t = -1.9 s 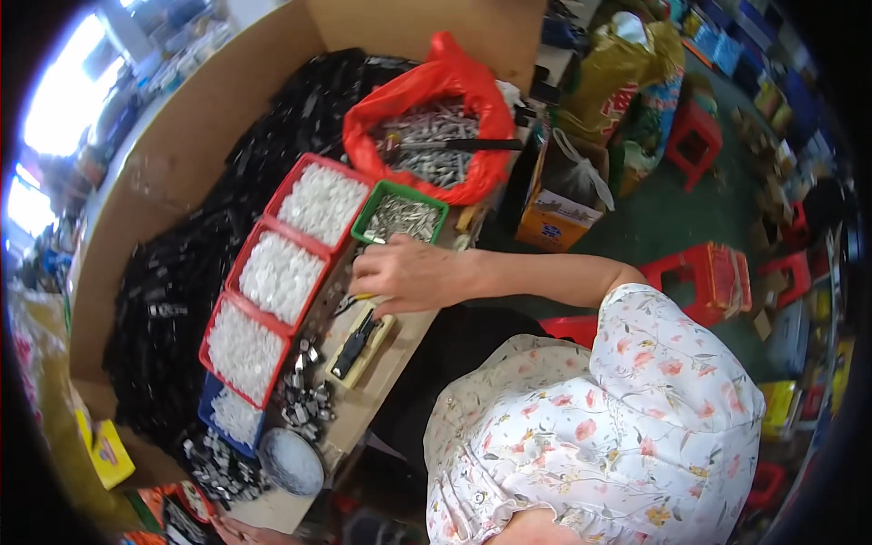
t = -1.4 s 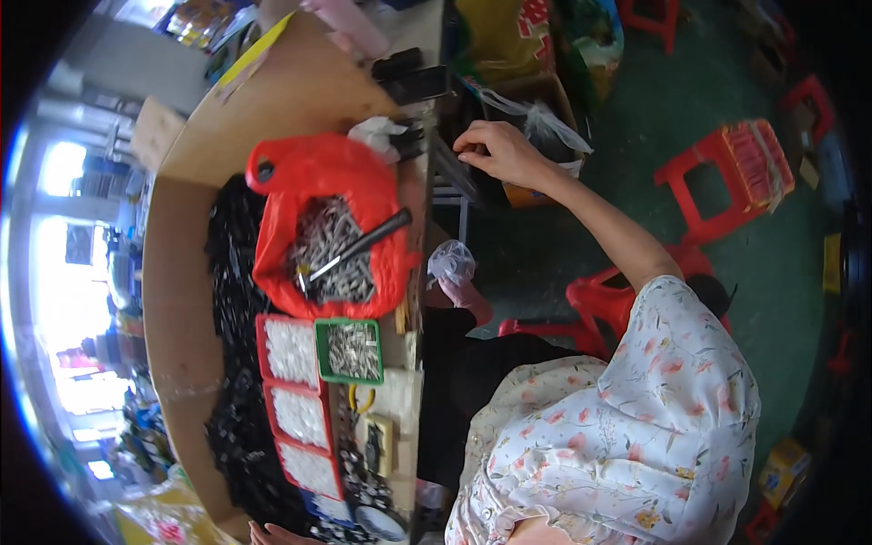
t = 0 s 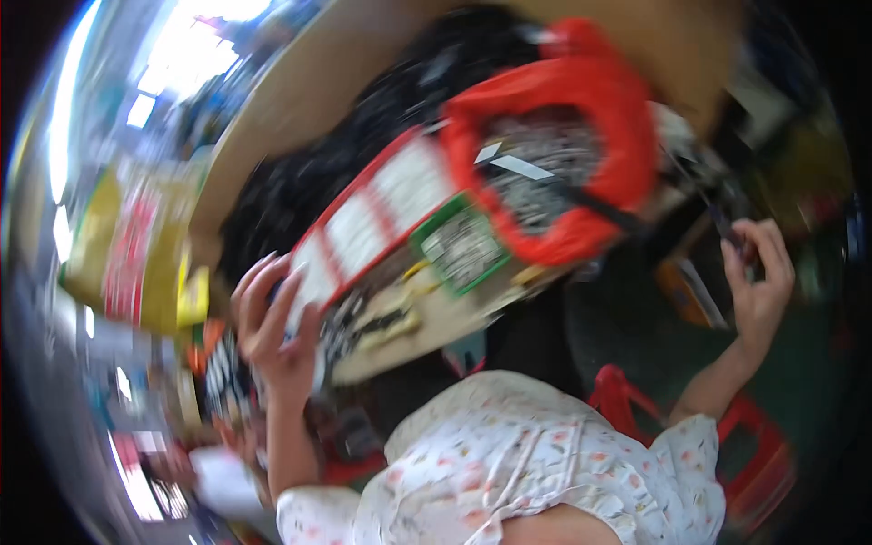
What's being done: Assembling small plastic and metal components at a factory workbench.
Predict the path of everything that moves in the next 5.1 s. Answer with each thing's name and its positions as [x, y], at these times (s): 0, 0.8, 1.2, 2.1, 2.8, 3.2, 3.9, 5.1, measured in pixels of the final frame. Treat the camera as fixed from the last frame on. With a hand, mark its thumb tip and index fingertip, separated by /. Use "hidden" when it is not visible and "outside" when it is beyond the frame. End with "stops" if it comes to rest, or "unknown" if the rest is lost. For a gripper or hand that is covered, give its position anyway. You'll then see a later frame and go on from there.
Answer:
small hammer with black handle: [561, 188] [561, 188] [561, 188] [534, 162] [409, 318] [399, 329] [349, 330] [380, 321]
blue pen: [726, 229] [255, 429] hidden hidden hidden hidden hidden hidden
left hand: [314, 299]/[301, 271] [322, 485]/[305, 483] [317, 472]/[306, 468] [392, 336]/[383, 322] [392, 334]/[385, 319] [393, 332]/[386, 319] [409, 350]/[400, 332] [391, 345]/[379, 330]
right hand: [725, 245]/[732, 230] [259, 430]/[256, 421] [261, 438]/[251, 424] [554, 164]/[552, 150] [438, 327]/[419, 303] [426, 335]/[402, 313] [379, 334]/[354, 316] [411, 327]/[392, 311]

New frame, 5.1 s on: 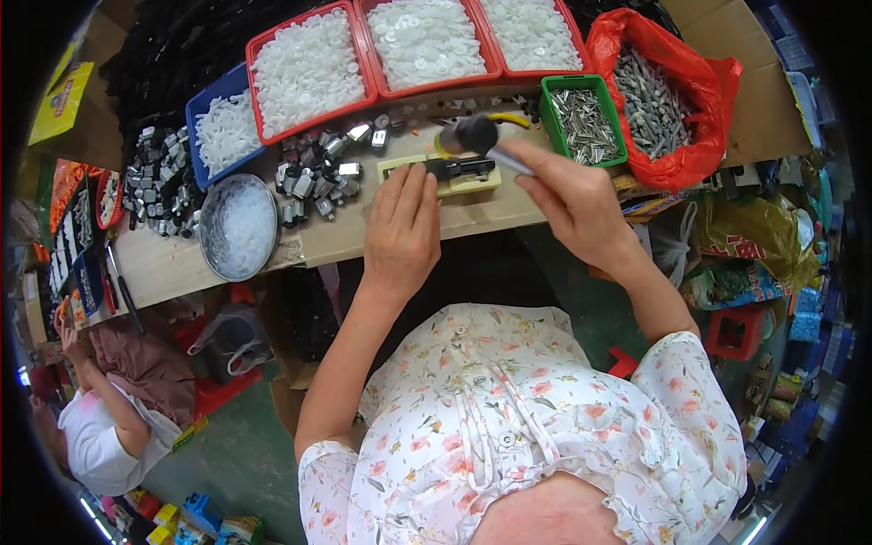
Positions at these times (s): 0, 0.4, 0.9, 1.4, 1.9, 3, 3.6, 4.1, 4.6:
small hammer with black handle: [508, 158] [523, 153] [567, 148] [647, 99] [655, 121] stops
yellow-handled pliers: [493, 120] [493, 120] [493, 120] [493, 120] [493, 120] [481, 126] [490, 160] [481, 193] [496, 179]
black plastic housing with fitted parts: [443, 169] [443, 169] [443, 169] [454, 148] [381, 171] [389, 212] [410, 201] [427, 211] [422, 200]
left hand: [428, 204]/[426, 176] [444, 197]/[442, 171] [449, 196]/[442, 170] [450, 173]/[446, 138] [365, 114]/[372, 130] [366, 161]/[391, 168] [425, 201]/[415, 183] [447, 219]/[433, 193] [444, 209]/[436, 188]
right hand: [522, 185]/[504, 152] [540, 173]/[531, 137] [581, 166]/[578, 141] [647, 104]/[651, 92] [452, 221]/[447, 184] [510, 151]/[505, 135] [520, 175]/[494, 158] [516, 202]/[489, 178] [517, 210]/[504, 187]

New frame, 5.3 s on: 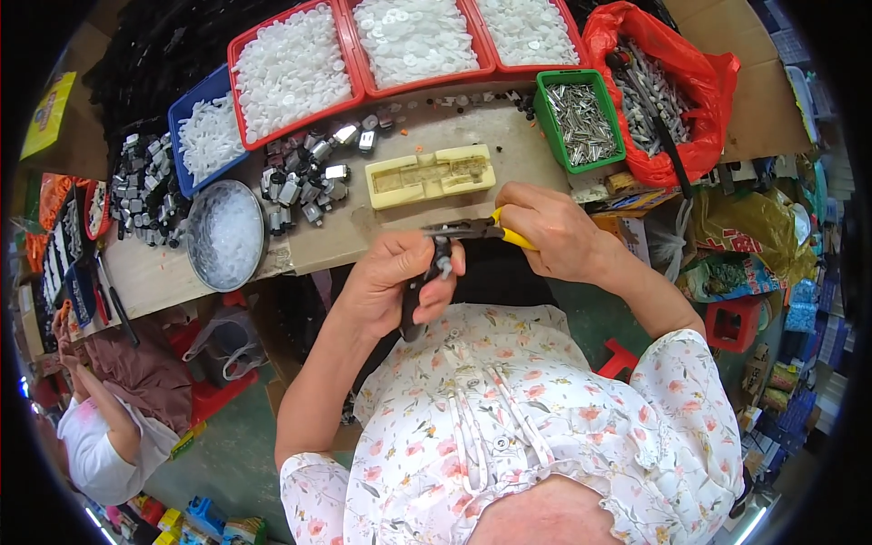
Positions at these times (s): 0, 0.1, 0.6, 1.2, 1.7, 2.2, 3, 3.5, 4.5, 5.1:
yellow-handled pliers: [490, 228] [486, 239] [493, 133] [482, 140] [482, 135] stops
black plastic housing: hidden hidden hidden hidden [224, 10] [417, 64] [423, 173] [415, 178] [429, 175] [429, 175]
chrome metal cap: hidden hidden hidden hidden hidden hidden hidden [295, 206] [367, 181] [386, 185]
left hand: [423, 236]/[454, 268] [411, 245]/[448, 285] [341, 328]/[331, 319] [231, 28]/[224, 14] [226, 9]/[225, 6] [372, 131]/[381, 113] [330, 217]/[328, 203] [317, 208]/[311, 189] [359, 206]/[350, 177] [371, 202]/[354, 165]
right hand: [520, 236]/[510, 224] [514, 243]/[505, 231] [521, 155]/[511, 139] [521, 166]/[503, 137] [513, 173]/[499, 140] [475, 131]/[467, 100] [458, 196]/[440, 179] [444, 194]/[426, 177] [375, 194]/[371, 170] [402, 199]/[398, 171]

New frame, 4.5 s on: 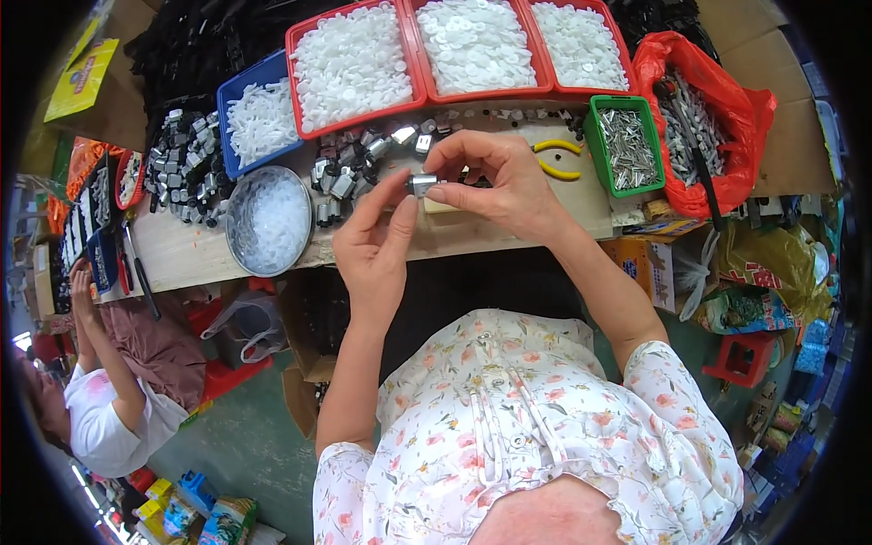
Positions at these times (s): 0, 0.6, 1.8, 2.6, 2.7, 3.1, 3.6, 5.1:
chrome metal cap: [424, 183] [441, 188] stops
small white plastic wheel: hidden hidden hidden [454, 125] [468, 155] [464, 174] [476, 186] [462, 182]
small metal pin: hidden hidden [619, 143] [540, 159] [504, 165] [472, 176] [482, 186] [464, 184]
left hand: [412, 205]/[406, 177] [425, 203]/[410, 165] [396, 137]/[395, 111] [442, 128]/[440, 124] [457, 155]/[459, 154] [451, 177]/[458, 173] [467, 189]/[469, 186] [457, 215]/[454, 187]
right hand: [432, 197]/[430, 173] [454, 204]/[453, 176] [627, 149]/[629, 139] [558, 164]/[556, 155] [524, 170]/[522, 159] [492, 180]/[485, 168] [494, 188]/[494, 175] [476, 185]/[477, 173]

